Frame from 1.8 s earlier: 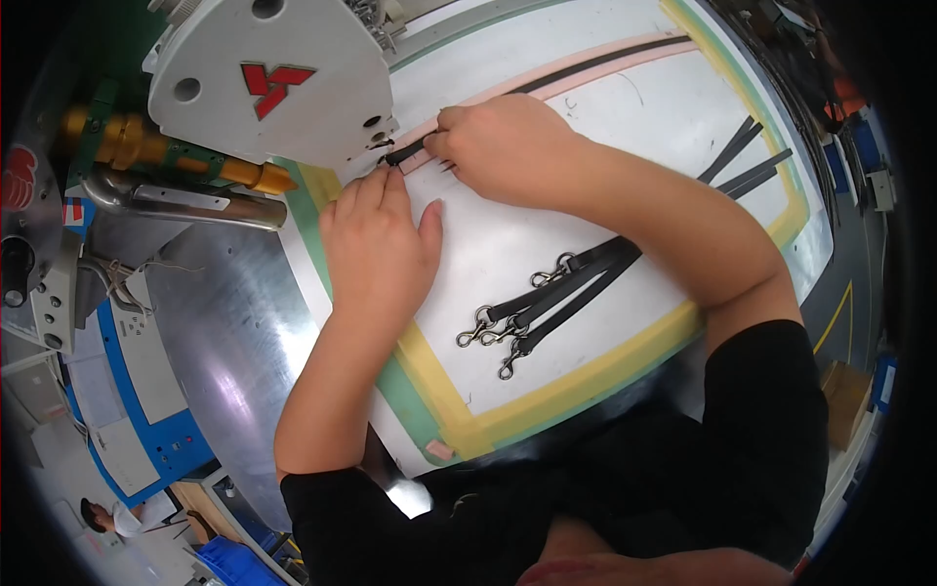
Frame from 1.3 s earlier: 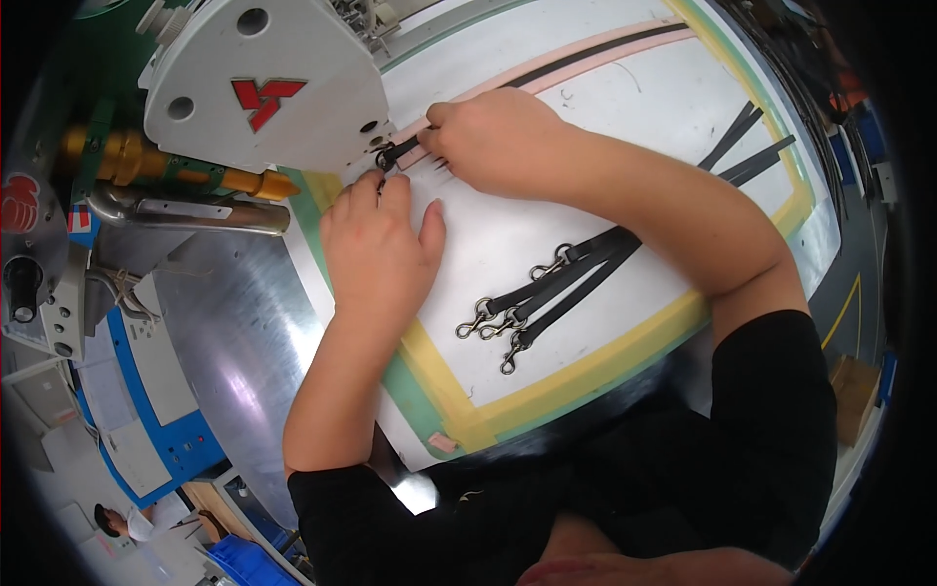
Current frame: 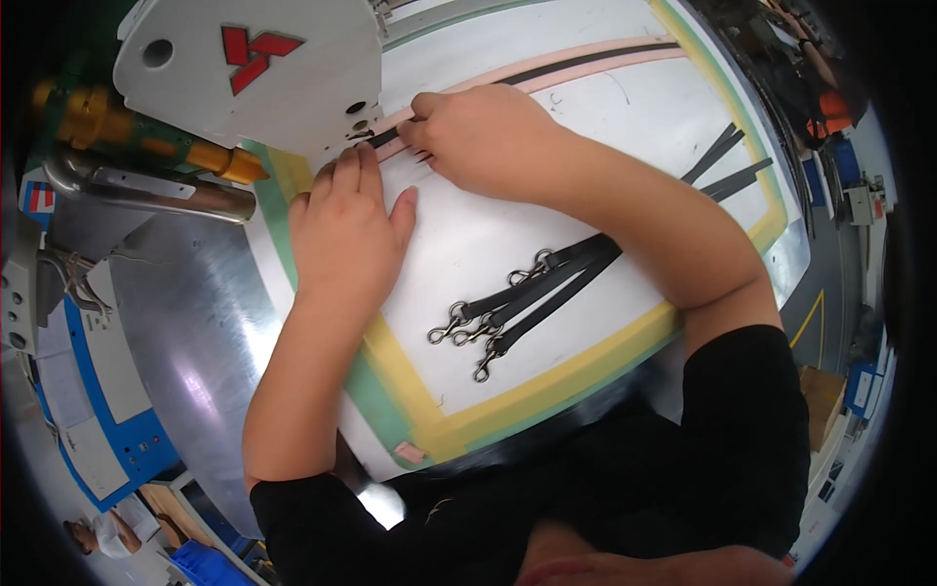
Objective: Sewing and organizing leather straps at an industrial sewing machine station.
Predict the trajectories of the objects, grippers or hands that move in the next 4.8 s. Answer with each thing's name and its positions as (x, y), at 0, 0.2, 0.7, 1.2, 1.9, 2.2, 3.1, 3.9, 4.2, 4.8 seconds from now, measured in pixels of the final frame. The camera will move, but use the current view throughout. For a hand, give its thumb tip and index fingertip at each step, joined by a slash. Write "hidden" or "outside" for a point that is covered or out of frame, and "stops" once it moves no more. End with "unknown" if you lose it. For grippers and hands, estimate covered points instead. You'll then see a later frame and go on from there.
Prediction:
black leather strap with metal clasp: (530, 73) (534, 76) (529, 75) (527, 75) (533, 73) (498, 83) (506, 76) (518, 73) stops
white sewing template with taped edges: (527, 227) (526, 227) (524, 228) (515, 231) (527, 221) (528, 206) (540, 188) (562, 180) (567, 180) (572, 185)
left hand: (404, 193)/(365, 147) (407, 193)/(370, 144) (410, 193)/(370, 144) (409, 192)/(368, 143) (423, 184)/(383, 137) (424, 179)/(379, 137) (499, 164)/(427, 113) (539, 149)/(461, 100) (584, 136)/(514, 79) (600, 135)/(528, 81)
right hand: (438, 150)/(424, 137) (445, 148)/(437, 139) (449, 142)/(439, 139) (446, 149)/(438, 136) (452, 149)/(429, 124) (519, 108)/(495, 92) (539, 94)/(507, 84) (606, 81)/(579, 70) (598, 81)/(572, 68) (645, 77)/(607, 64)

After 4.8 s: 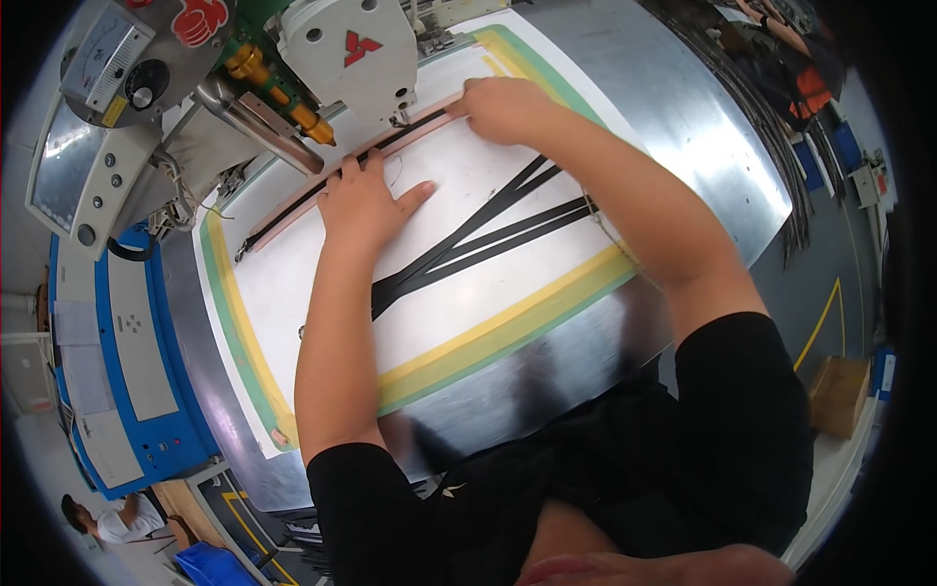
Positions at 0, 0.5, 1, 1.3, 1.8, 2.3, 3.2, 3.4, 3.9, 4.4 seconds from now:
black leather strap with metal clasp: (356, 160) (352, 164) (313, 191) (308, 193) (298, 200) (301, 197) (310, 192) (314, 189) (321, 180) (314, 184)
thread snips on a cord: hidden hidden hidden hidden hidden hidden (432, 117) (435, 114) (456, 74) hidden
white sewing template with taped edges: (417, 234) (420, 230) (394, 248) (390, 250) (382, 249) (377, 250) (373, 251) (374, 251) (378, 247) (381, 246)
left hand: (430, 189)/(374, 156) (429, 186)/(374, 158) (452, 178)/(393, 144) (439, 183)/(381, 150) (431, 188)/(373, 153) (310, 241)/(279, 220) (262, 271)/(240, 249) (262, 271)/(241, 249) (251, 263)/(230, 256) (249, 262)/(228, 262)
right hand: (485, 116)/(453, 115) (505, 109)/(484, 109) (459, 129)/(447, 128) (463, 135)/(446, 125) (449, 143)/(434, 130) (456, 136)/(441, 126) (441, 126)/(430, 112) (443, 124)/(433, 110) (459, 87)/(446, 74) (458, 122)/(436, 117)

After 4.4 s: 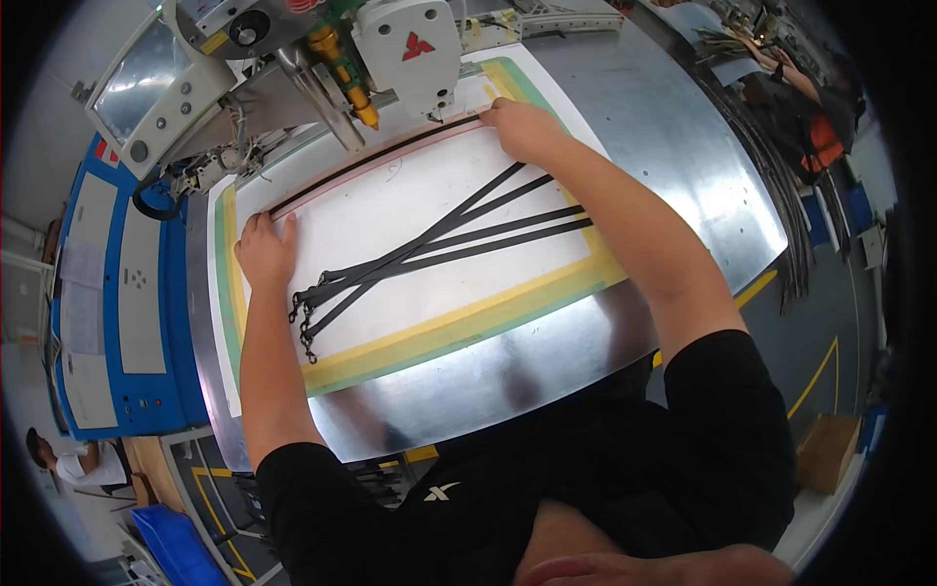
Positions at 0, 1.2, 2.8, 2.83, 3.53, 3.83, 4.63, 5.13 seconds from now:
black leather strap with metal clasp: (372, 155) (490, 114) (546, 94) (546, 95) (547, 95) (543, 95) (537, 96) (546, 92)
white sewing template with taped edges: (422, 223) (527, 188) (562, 177) (562, 176) (561, 180) (557, 182) stops
left hand: (290, 217)/(267, 215) (446, 170)/(414, 148) (465, 154)/(437, 124) (465, 154)/(437, 124) (468, 156)/(441, 126) (464, 154)/(437, 124) stops
right hand: (508, 125)/(488, 119) (508, 122)/(505, 121) (490, 134)/(472, 128) (490, 134)/(473, 127) (494, 129)/(474, 122) (488, 132)/(469, 126) stops

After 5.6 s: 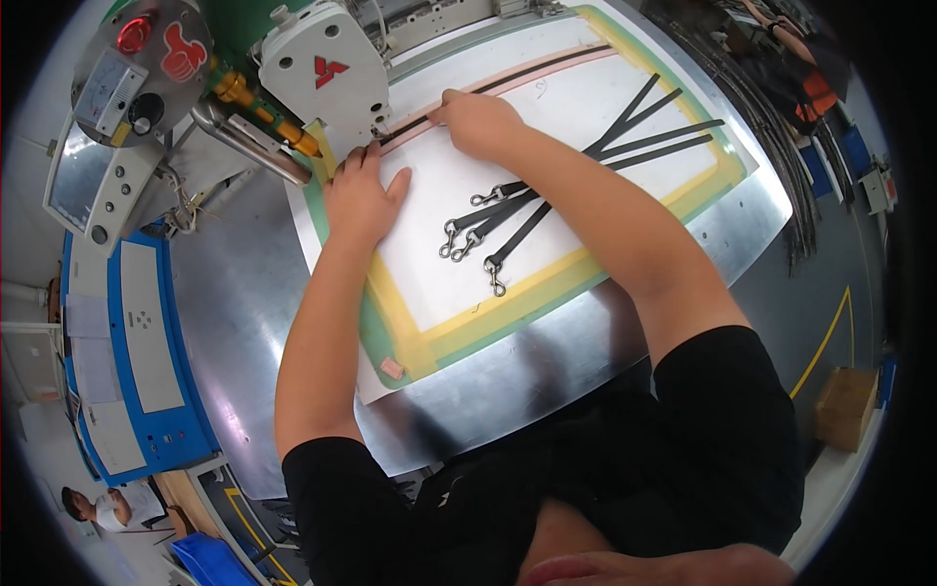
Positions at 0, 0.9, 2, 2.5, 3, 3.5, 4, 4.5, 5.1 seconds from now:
black leather strap with metal clasp: (483, 89) (444, 109) (393, 134) (363, 154) (341, 166) (310, 191) (294, 199) (287, 207) (302, 197)
white sewing template with taped edges: (512, 183) (483, 199) (445, 215) (422, 228) (408, 237) (387, 251) (373, 259) (364, 269) (354, 266)
left hand: (403, 173)/(372, 144) (384, 183)/(354, 159) (427, 178)/(385, 144) (397, 193)/(353, 161) (413, 184)/(367, 149) (427, 179)/(378, 144) (424, 178)/(383, 143) (377, 206)/(352, 169) (218, 264)/(205, 265)
right hand: (456, 121)/(438, 120) (517, 91)/(491, 88) (453, 123)/(432, 123) (519, 97)/(486, 92) (488, 108)/(472, 107) (461, 126)/(445, 125) (452, 135)/(426, 129) (434, 148)/(414, 141) (439, 154)/(424, 147)

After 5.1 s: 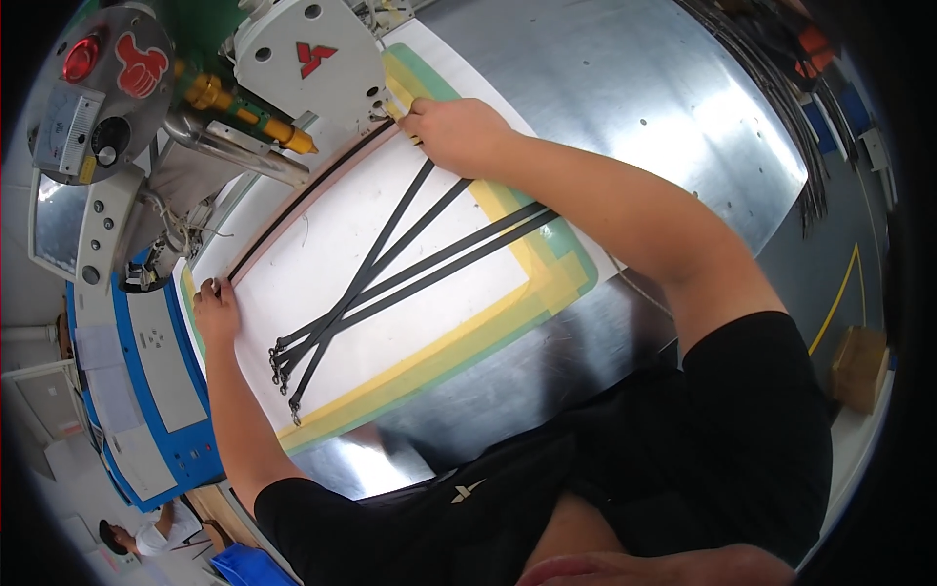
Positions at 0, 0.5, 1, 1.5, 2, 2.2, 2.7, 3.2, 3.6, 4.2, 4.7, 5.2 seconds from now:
black leather strap with metal clasp: (300, 198) (291, 204) (321, 301) (324, 317) (317, 348) (287, 399) (392, 298) (320, 328) (275, 301) (276, 223) (313, 138) (326, 385)
thread snips on a cord: hidden hidden (409, 142) (389, 160) (383, 160) (415, 262) (431, 249) (450, 233) (537, 113) (637, 20) (646, 5) (507, 227)
left hand: (222, 280)/(209, 282) (214, 311)/(217, 336) (279, 436)/(290, 456) (281, 459)/(298, 474) (279, 471)/(274, 442) (296, 512)/(311, 434) (326, 534)/(352, 349) (194, 411)/(229, 347) (126, 451)/(139, 415) (108, 461)/(141, 453) (102, 452)/(111, 429) (264, 412)/(269, 384)
right hand: (438, 138)/(422, 132) (434, 137)/(419, 132) (424, 145)/(406, 131) (406, 156)/(385, 155) (362, 190)/(349, 172) (349, 353)/(290, 341) (433, 259)/(387, 223) (398, 301)/(347, 269) (468, 205)/(456, 156) (598, 69)/(595, 17) (636, 28)/outside (462, 335)/(445, 324)

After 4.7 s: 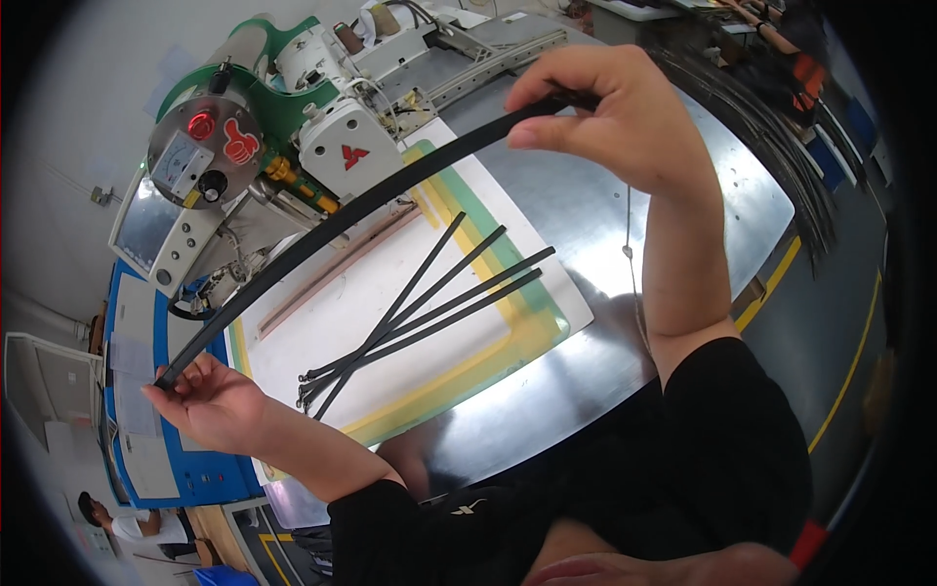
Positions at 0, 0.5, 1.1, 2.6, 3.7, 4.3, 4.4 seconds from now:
black leather strap with metal clasp: (351, 212) (342, 385) (298, 575) hidden hidden hidden hidden
thread snips on a cord: (581, 100) (494, 288) (487, 247) (564, 146) stops
left hand: (145, 392)/(162, 378) (290, 400)/(299, 382) (214, 559)/(219, 547) (445, 469)/(417, 423) (447, 481)/(427, 439) (453, 449)/(436, 407) (450, 436)/(432, 397)
right hand: (516, 138)/(522, 106) (443, 355)/(430, 345) (442, 329)/(431, 315) (713, 290)/(705, 246) (701, 322)/(690, 278) (706, 293)/(689, 252) (704, 280)/(689, 236)

